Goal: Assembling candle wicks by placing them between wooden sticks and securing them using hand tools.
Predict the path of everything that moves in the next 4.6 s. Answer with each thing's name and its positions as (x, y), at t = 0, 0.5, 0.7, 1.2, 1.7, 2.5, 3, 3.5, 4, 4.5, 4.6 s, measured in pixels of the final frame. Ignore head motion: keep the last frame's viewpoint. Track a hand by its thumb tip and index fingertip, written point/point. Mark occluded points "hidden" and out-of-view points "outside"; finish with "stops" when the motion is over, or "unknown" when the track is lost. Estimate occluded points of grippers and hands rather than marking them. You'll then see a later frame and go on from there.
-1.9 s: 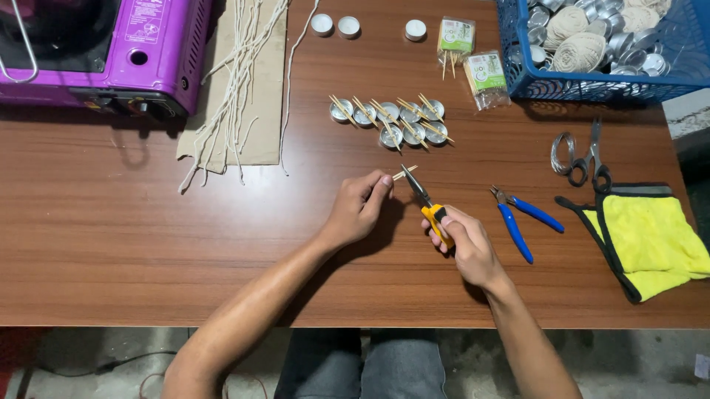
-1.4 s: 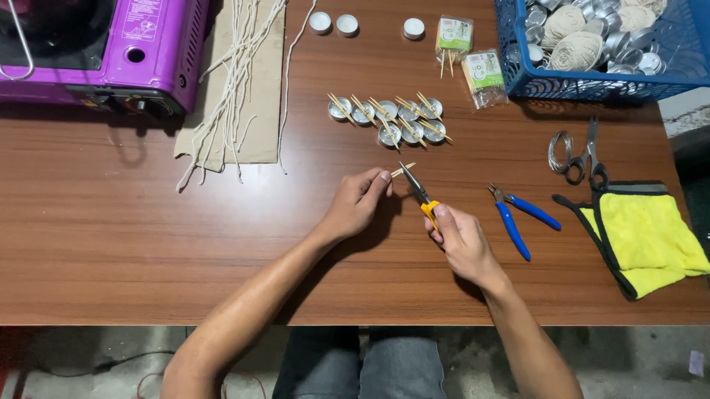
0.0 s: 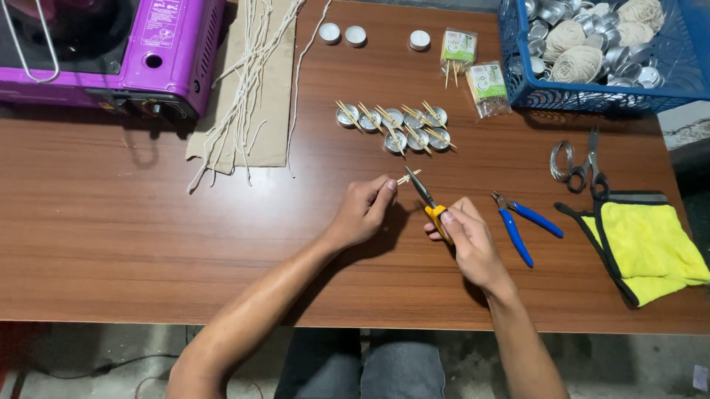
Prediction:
yellow-handled needle-nose pliers: (432, 206) (431, 205) (429, 206) (430, 207) (431, 208) (431, 203) (487, 182) (519, 153) (517, 145) stops
pair of wooden sticks clamping a wick: (406, 177) (407, 180) (407, 180) (407, 182) (410, 182) (410, 179) (395, 172) (381, 169) (380, 166) (388, 181) (393, 187)
left hand: (392, 180)/(389, 206) (394, 183)/(388, 208) (394, 183)/(388, 208) (396, 185)/(389, 209) (395, 182)/(393, 208) (395, 182)/(389, 207) (380, 178)/(373, 200) (363, 167)/(357, 193) (359, 165)/(358, 192) (372, 178)/(365, 200) (374, 184)/(364, 203)
right hand: (447, 213)/(435, 237) (440, 211)/(424, 239) (441, 214)/(428, 241) (441, 217)/(431, 239) (443, 214)/(429, 238) (444, 213)/(421, 225) (493, 195)/(484, 217) (510, 166)/(521, 171) (505, 161)/(524, 158) (427, 181)/(425, 171) (411, 191)/(410, 177)

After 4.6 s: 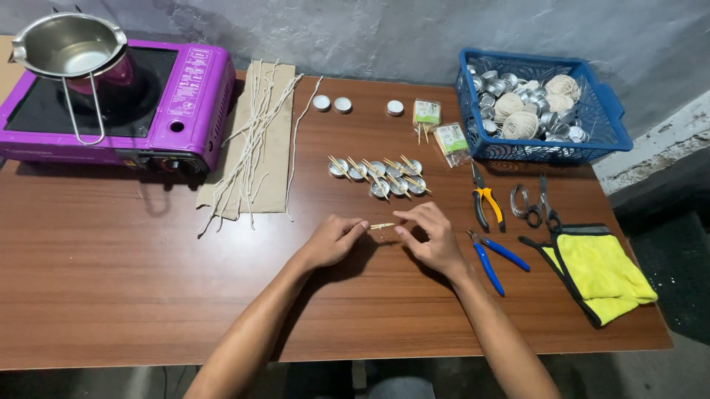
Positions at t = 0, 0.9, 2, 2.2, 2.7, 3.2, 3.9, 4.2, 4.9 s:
pair of wooden sticks clamping a wick: (380, 226) (390, 230) (392, 233) (390, 233) (383, 222) (384, 222) (361, 203) (365, 210) (390, 229)
aluminium tealight cup: hidden hidden hidden hidden (490, 126) (493, 126) (489, 147) (400, 220) (393, 220)
left hand: (364, 224)/(356, 241) (377, 237)/(373, 233) (382, 238)/(387, 237) (380, 239)/(384, 238) (371, 229)/(373, 227) (372, 225)/(371, 230) (352, 212)/(355, 206) (353, 217)/(357, 210) (376, 234)/(380, 230)
right hand: (396, 229)/(394, 217) (403, 229)/(398, 227) (401, 234)/(398, 230) (400, 235)/(398, 230) (522, 130)/(519, 129) (491, 137)/(484, 126) (494, 158)/(493, 156) (407, 229)/(406, 227) (401, 231)/(399, 226)

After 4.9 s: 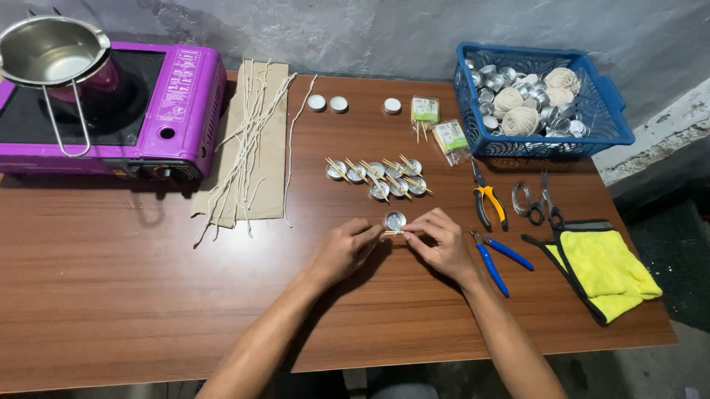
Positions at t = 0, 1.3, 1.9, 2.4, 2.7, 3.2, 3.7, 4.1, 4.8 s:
pair of wooden sticks clamping a wick: (393, 233) (392, 216) (394, 215) (395, 216) (389, 213) (385, 211) (375, 212) (359, 202) (356, 193)
aluminium tealight cup: (395, 222) (395, 222) (395, 222) (395, 222) (389, 219) (386, 216) (378, 212) (362, 201) (359, 193)
left hand: (379, 238)/(383, 234) (372, 227)/(373, 215) (374, 229)/(374, 221) (374, 234)/(375, 230) (375, 234)/(374, 230) (383, 232)/(383, 228) (371, 221)/(374, 221) (354, 212)/(360, 210) (351, 204)/(357, 202)
right hand: (404, 234)/(402, 230) (409, 225)/(406, 218) (406, 230)/(409, 227) (402, 234)/(399, 231) (399, 232)/(397, 228) (417, 218)/(414, 214) (417, 219)/(416, 216) (417, 221)/(415, 218) (410, 226)/(410, 224)

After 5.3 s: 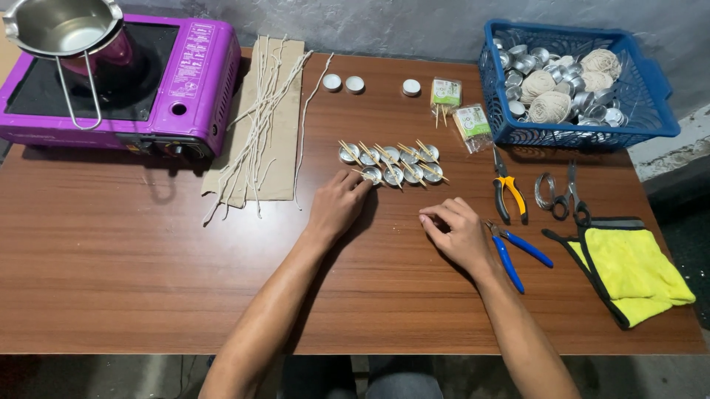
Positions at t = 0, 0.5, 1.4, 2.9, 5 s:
left hand: (363, 187)/(368, 186) (362, 188)/(368, 187) (361, 193)/(365, 188) (360, 191)/(362, 189) (353, 193)/(348, 193)
right hand: (421, 216)/(422, 214) (422, 214)/(422, 210) (384, 186)/(386, 184) (388, 183)/(388, 182) unknown

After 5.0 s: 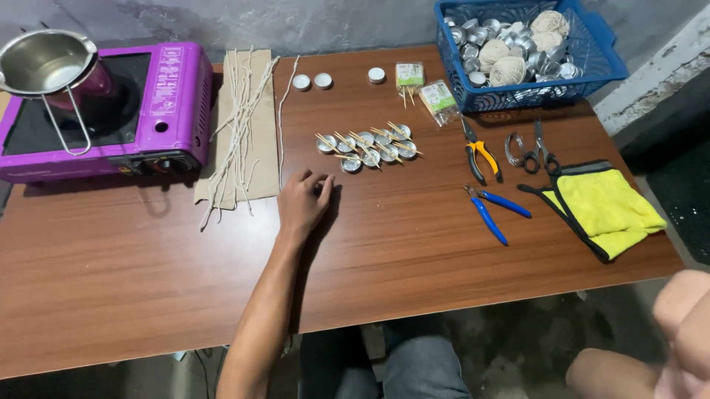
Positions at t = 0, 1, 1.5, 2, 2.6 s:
short piece of white wick: (251, 173) hidden hidden hidden (278, 161)
left hand: (331, 178)/(327, 179) (277, 182)/(272, 182) (254, 179)/(253, 179) (246, 179)/(244, 178) (271, 166)/(273, 166)

